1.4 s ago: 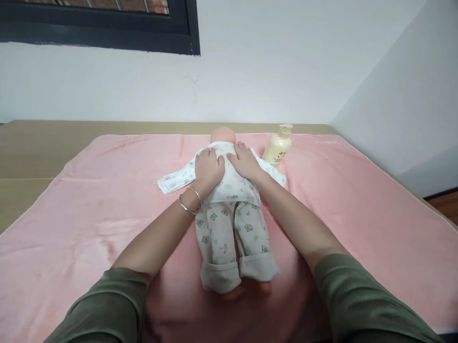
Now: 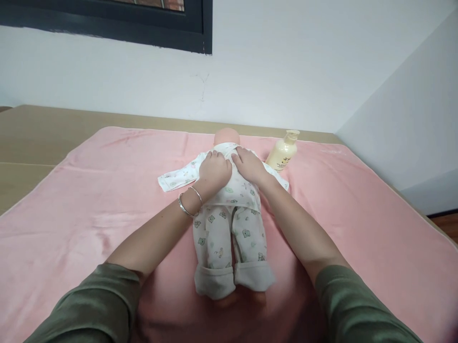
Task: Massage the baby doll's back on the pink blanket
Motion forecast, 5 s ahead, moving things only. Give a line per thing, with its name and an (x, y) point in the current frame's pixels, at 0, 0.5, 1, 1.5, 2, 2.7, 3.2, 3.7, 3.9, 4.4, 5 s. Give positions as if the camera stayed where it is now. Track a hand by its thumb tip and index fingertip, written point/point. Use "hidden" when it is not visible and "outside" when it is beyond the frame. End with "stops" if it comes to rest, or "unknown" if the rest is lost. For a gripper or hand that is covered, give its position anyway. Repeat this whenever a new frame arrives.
left hand: (228, 160)/(225, 160) (224, 159)/(225, 164) (223, 155)/(221, 158) (223, 155)/(220, 154) (224, 156)/(221, 159) (226, 158)/(221, 167) (225, 155)/(222, 162) (219, 150)/(219, 161) stops
right hand: (234, 153)/(233, 155) (232, 154)/(233, 149) (230, 159)/(229, 157) (232, 154)/(233, 151) (233, 153)/(232, 153) (234, 155)/(234, 156) (231, 161)/(229, 163) (228, 165)/(228, 160) (230, 162)/(228, 157) stops

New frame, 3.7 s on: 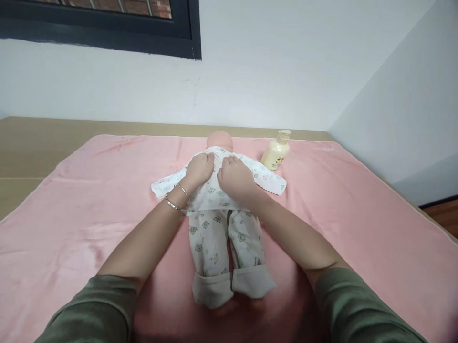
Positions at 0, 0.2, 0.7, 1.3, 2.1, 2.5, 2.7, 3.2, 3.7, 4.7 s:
left hand: (213, 152)/(213, 164) (213, 153)/(213, 163) (213, 155)/(214, 163) (214, 155)/(213, 163) (219, 160)/(217, 161) stops
right hand: (222, 167)/(222, 163) (224, 164)/(221, 159) (224, 158)/(228, 150) (223, 161)/(226, 156) (226, 160)/(225, 161) (224, 167)/(224, 166) (223, 167)/(222, 168) (225, 162)/(227, 156) (225, 157)/(226, 157) (225, 161)/(223, 160)

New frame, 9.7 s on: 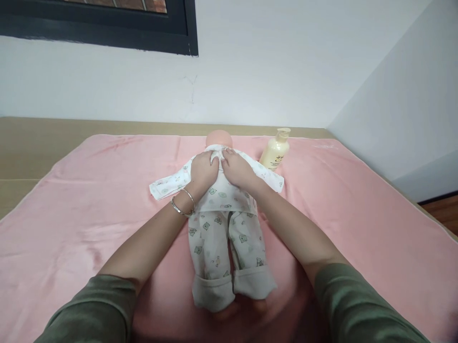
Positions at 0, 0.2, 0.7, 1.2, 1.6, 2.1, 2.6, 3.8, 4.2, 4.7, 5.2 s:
right hand: (223, 159)/(221, 155) (223, 157)/(224, 148) (223, 157)/(225, 147) (221, 159)/(224, 146) (222, 158)/(224, 147) (222, 161)/(222, 160) (222, 167)/(223, 159) (225, 157)/(225, 152) (219, 163)/(220, 152) (227, 153)/(227, 132) (225, 154)/(223, 133)

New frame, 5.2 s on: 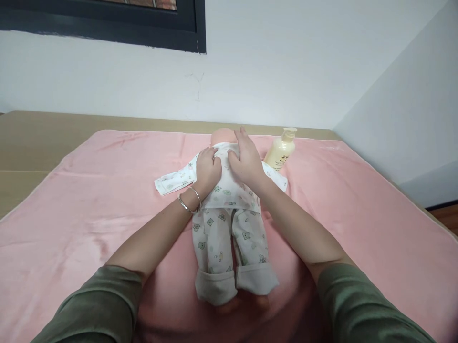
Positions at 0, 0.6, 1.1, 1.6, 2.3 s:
left hand: (216, 158)/(221, 151) (216, 158)/(221, 152) (216, 153)/(221, 149) (267, 105)/(278, 112) (256, 138)/(260, 137)
right hand: (230, 152)/(229, 131) (229, 156)/(225, 144) (272, 124)/(268, 105) (279, 122)/(281, 112) (278, 122)/(273, 126)

